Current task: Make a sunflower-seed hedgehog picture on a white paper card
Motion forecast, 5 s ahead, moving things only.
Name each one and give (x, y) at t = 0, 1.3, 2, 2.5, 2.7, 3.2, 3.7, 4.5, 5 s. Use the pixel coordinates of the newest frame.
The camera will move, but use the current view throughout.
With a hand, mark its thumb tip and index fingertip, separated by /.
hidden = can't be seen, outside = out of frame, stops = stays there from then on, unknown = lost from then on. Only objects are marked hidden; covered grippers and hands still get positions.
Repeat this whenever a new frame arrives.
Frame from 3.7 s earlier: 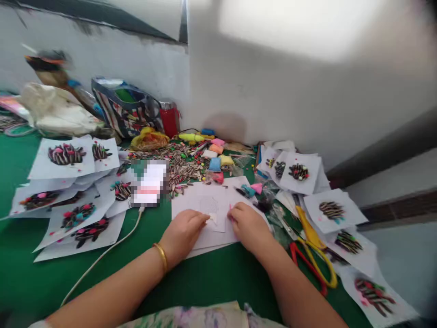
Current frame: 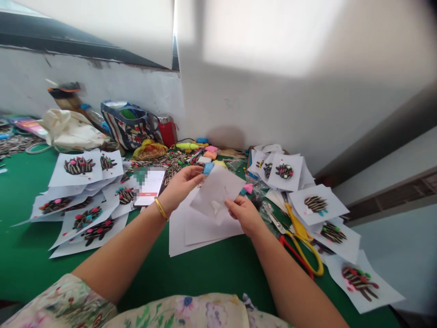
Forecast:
small white clay piece: (216, 207) (209, 199) (207, 199) (205, 201) (205, 200) (203, 202) (202, 203) (209, 197) (208, 199)
left hand: (205, 175)/(203, 171) (206, 199)/(211, 199) (204, 195)/(210, 197) (203, 196)/(209, 197) (207, 199)/(209, 197) (205, 198)/(209, 194) (203, 196)/(209, 194) (208, 200)/(211, 199) (206, 198)/(211, 198)
right hand: (225, 200)/(225, 206) (220, 205)/(220, 218) (219, 205)/(218, 219) (217, 207)/(217, 220) (216, 208)/(216, 222) (214, 210)/(214, 223) (215, 210)/(215, 223) (220, 205)/(218, 217) (218, 206)/(217, 218)

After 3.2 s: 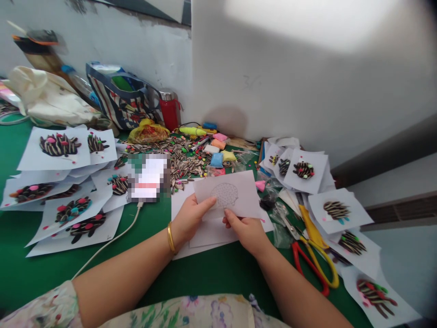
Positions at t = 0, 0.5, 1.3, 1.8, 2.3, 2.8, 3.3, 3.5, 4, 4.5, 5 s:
white card with hedgehog outline: (228, 194) (229, 194) (236, 190) (235, 191) (236, 190) (233, 190) (238, 189) (237, 189) (238, 189) (234, 192) (232, 193)
small white clay piece: (214, 200) (213, 203) (221, 196) (220, 198) (220, 196) (217, 193) (222, 193) (221, 194) (222, 193) (218, 195) (217, 195)
left hand: (217, 197)/(220, 192) (215, 194)/(220, 191) (220, 200)/(222, 197) (218, 197)/(223, 196) (222, 201)/(222, 203) (220, 199)/(219, 197) (217, 196)/(219, 199) (217, 196)/(214, 204) (215, 194)/(215, 200) (217, 196)/(214, 203) (219, 197)/(219, 197)
right hand: (225, 211)/(223, 224) (226, 210)/(224, 224) (232, 205)/(229, 218) (231, 206)/(227, 219) (231, 206)/(226, 217) (255, 194)/(245, 190) (246, 196)/(244, 198) (245, 197)/(243, 199) (247, 196)/(244, 201) (243, 200)/(242, 206) (242, 201)/(240, 207)

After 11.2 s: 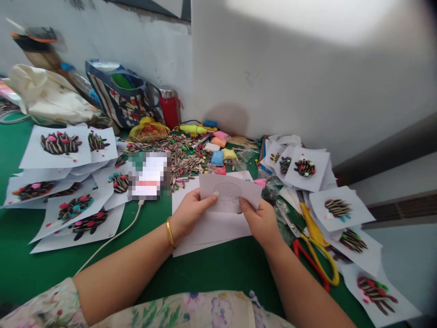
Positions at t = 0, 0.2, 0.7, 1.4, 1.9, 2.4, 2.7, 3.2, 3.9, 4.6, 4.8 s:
white card with hedgehog outline: (230, 193) (234, 190) (229, 193) (237, 187) (237, 187) (239, 187) (237, 187) (236, 187) (238, 186) (235, 188) (234, 188)
left hand: (219, 196)/(222, 191) (213, 189)/(218, 192) (215, 191)/(219, 188) (215, 193)/(215, 195) (215, 193)/(216, 194) (214, 195)/(216, 195) (216, 194)/(216, 195) (216, 194)/(218, 195) (215, 193)/(209, 180) (215, 196)/(214, 187) (214, 195)/(215, 190)
right hand: (241, 200)/(238, 206) (243, 198)/(240, 205) (241, 201)/(239, 208) (246, 196)/(244, 199) (245, 196)/(243, 200) (247, 195)/(244, 198) (246, 196)/(244, 200) (245, 196)/(244, 201) (247, 195)/(244, 198) (242, 197)/(239, 201) (241, 197)/(238, 198)

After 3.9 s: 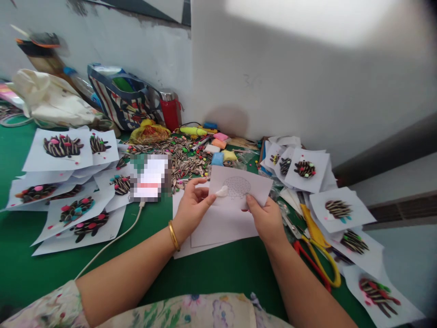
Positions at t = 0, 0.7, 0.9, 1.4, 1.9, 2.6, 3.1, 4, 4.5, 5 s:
white card with hedgehog outline: (239, 188) (236, 189) (235, 190) (236, 189) (236, 188) (233, 191) (231, 192) (228, 195) (232, 192) (231, 192)
small white clay piece: (223, 191) (219, 191) (218, 191) (220, 191) (219, 190) (215, 193) stops
left hand: (216, 195)/(210, 181) (216, 197)/(214, 189) (215, 196)/(216, 191) (216, 198)/(216, 189) (217, 199)/(217, 188) (214, 197)/(206, 191) (216, 195)/(197, 170) (217, 194)/(206, 177) (219, 198)/(210, 179) (219, 198)/(211, 182)
right hand: (247, 196)/(245, 199) (243, 198)/(240, 202) (242, 199)/(238, 199) (243, 198)/(241, 203) (243, 198)/(240, 201) (240, 200)/(237, 204) (240, 201)/(236, 204) (237, 203)/(232, 201) (240, 200)/(238, 206) (239, 200)/(238, 206)

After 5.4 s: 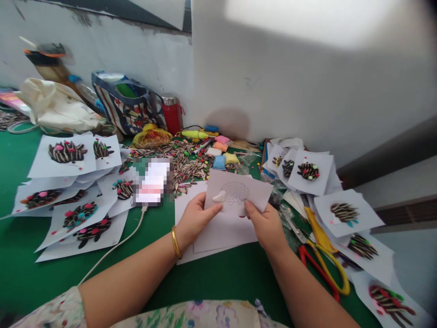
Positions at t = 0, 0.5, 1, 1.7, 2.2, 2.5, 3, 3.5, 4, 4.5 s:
left hand: (223, 205)/(221, 196) (220, 204)/(214, 181) (219, 205)/(219, 197) (218, 205)/(208, 197) (218, 198)/(204, 179) (216, 196)/(212, 187) (219, 199)/(222, 194) stops

